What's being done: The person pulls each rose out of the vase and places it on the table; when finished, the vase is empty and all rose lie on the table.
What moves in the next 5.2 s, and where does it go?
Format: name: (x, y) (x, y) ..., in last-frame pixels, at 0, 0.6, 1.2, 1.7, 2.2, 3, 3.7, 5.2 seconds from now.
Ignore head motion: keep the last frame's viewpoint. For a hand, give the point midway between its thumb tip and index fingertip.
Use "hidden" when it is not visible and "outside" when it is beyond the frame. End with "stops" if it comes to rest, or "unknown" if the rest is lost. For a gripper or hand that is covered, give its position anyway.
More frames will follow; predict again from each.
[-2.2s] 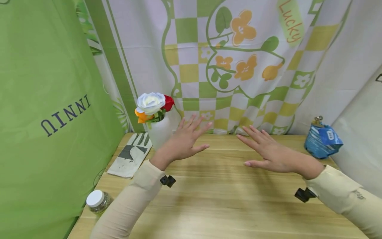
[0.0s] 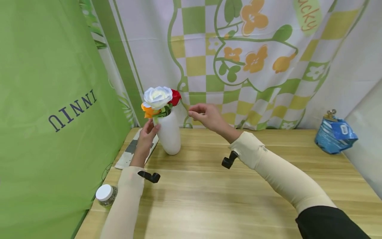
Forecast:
red rose: (175, 98) (175, 98) (174, 98) (170, 90) (168, 88) (165, 84) (173, 79) (168, 65)
right hand: (191, 113) (178, 106) (173, 106) (174, 99) (173, 97) (171, 92) (177, 86) (172, 74)

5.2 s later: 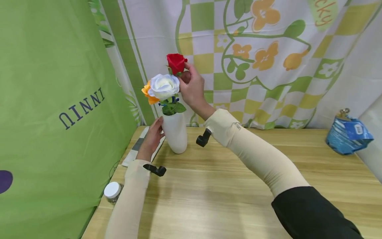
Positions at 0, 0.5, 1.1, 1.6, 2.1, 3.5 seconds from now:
red rose: (176, 63) (173, 61) (166, 76) (169, 71) (168, 74) (223, 17)
right hand: (180, 72) (179, 69) (176, 78) (174, 79) (173, 82) (214, 33)

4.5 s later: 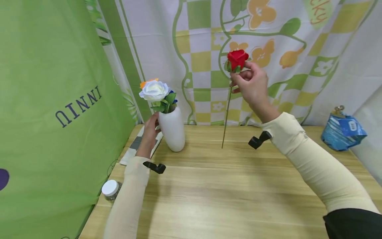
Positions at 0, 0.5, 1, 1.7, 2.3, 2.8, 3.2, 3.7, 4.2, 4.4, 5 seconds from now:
red rose: (237, 60) (233, 89) (230, 109) (226, 128) (225, 133) (226, 134) (223, 136) (211, 138) stops
right hand: (234, 71) (233, 96) (232, 115) (229, 135) (228, 138) (228, 139) (229, 140) (229, 141) (222, 132) (215, 119) (177, 93)

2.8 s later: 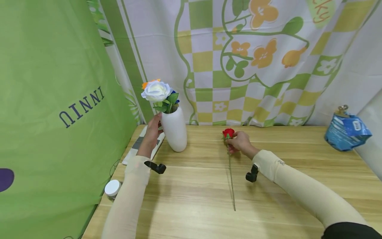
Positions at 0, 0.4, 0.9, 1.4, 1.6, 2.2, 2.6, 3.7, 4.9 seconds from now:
red rose: (229, 134) (225, 136) (214, 138) stops
right hand: (231, 139) (231, 140) (231, 141) (224, 132) (217, 119) (179, 93) (172, 90) (164, 102) (166, 92)

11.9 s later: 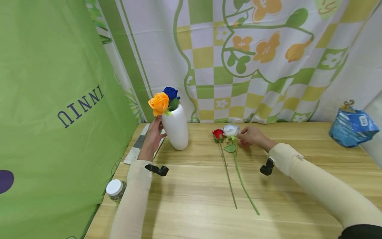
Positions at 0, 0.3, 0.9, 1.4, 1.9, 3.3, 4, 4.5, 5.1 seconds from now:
orange rose: (159, 103) (159, 103) (159, 103) (159, 103) (158, 104) (155, 100) (154, 96) (154, 89) (155, 79)
right hand: (240, 135) (245, 118) (210, 101) (179, 103) (170, 106) (161, 103) (160, 99) (160, 93) (162, 84)

